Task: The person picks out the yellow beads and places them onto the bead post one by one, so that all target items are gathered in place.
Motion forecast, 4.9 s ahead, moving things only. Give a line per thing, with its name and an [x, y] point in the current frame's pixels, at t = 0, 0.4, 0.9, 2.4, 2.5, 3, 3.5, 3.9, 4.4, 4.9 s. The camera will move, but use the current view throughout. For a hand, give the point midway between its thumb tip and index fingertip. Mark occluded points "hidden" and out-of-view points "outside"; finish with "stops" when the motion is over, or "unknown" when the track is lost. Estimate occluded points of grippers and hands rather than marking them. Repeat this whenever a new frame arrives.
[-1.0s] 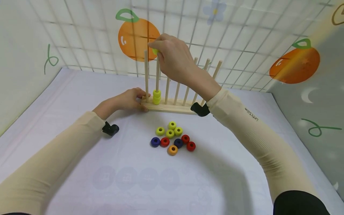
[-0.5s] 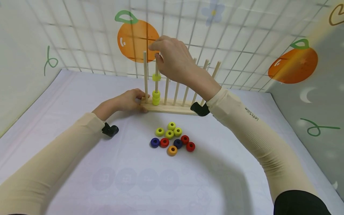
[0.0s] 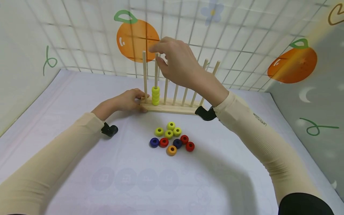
yellow bead: [171, 125] [171, 125] [171, 125] [172, 124] [172, 123] [171, 119] [173, 114] [173, 111] [173, 106] [174, 101]
right hand: [153, 56] [160, 78] [164, 114] [168, 125] [168, 124] [168, 121] [169, 115] [170, 111] [170, 106] [171, 101]

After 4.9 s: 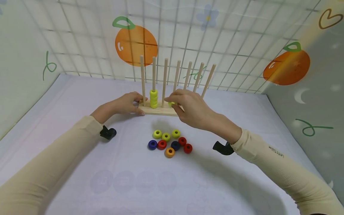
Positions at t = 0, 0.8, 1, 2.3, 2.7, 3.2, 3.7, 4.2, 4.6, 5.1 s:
yellow bead: [171, 104] [169, 94] [167, 92] [153, 77] [150, 71] [150, 61] [151, 58] [154, 89] stops
right hand: [168, 103] [166, 94] [163, 92] [150, 76] [147, 69] [149, 59] [150, 57] [150, 59] [150, 64] [163, 108]

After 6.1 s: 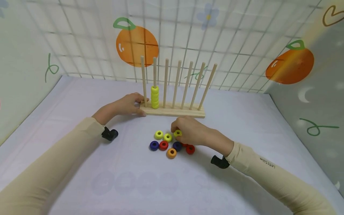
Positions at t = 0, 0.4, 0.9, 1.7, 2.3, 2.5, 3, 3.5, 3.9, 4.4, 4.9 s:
yellow bead: [178, 133] [177, 129] [174, 122] [175, 109] [174, 98] [172, 95] [167, 88] [161, 79] [156, 73] [154, 62] [156, 57]
right hand: [172, 135] [172, 131] [169, 124] [170, 110] [169, 99] [167, 95] [163, 88] [156, 79] [151, 71] [149, 61] [151, 56]

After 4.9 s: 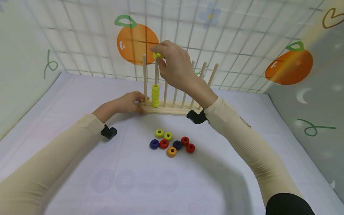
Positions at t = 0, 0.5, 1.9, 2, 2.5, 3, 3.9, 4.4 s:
yellow bead: [157, 56] [156, 54] [156, 83] stops
right hand: [153, 55] [152, 54] [158, 91] [161, 99] [163, 132] [165, 140] [164, 139] [165, 137]

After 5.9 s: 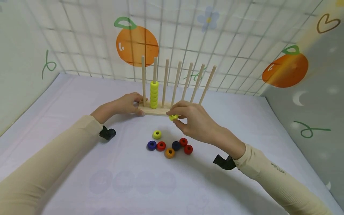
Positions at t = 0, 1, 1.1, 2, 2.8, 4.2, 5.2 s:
yellow bead: [174, 117] [170, 105] [169, 105] [166, 93] [162, 83] [160, 60] [155, 80]
right hand: [170, 119] [166, 106] [165, 106] [162, 93] [158, 84] [155, 61] [155, 66]

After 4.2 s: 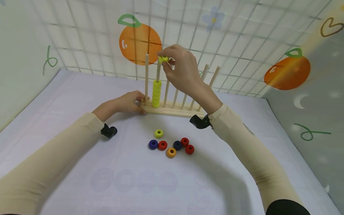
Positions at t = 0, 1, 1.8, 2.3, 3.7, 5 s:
yellow bead: [163, 59] [157, 79] stops
yellow bead: [159, 134] [159, 134] [159, 134] [160, 135] [162, 130] [165, 113]
right hand: [159, 60] [160, 65] [158, 126] [160, 137] [160, 132] [162, 115]

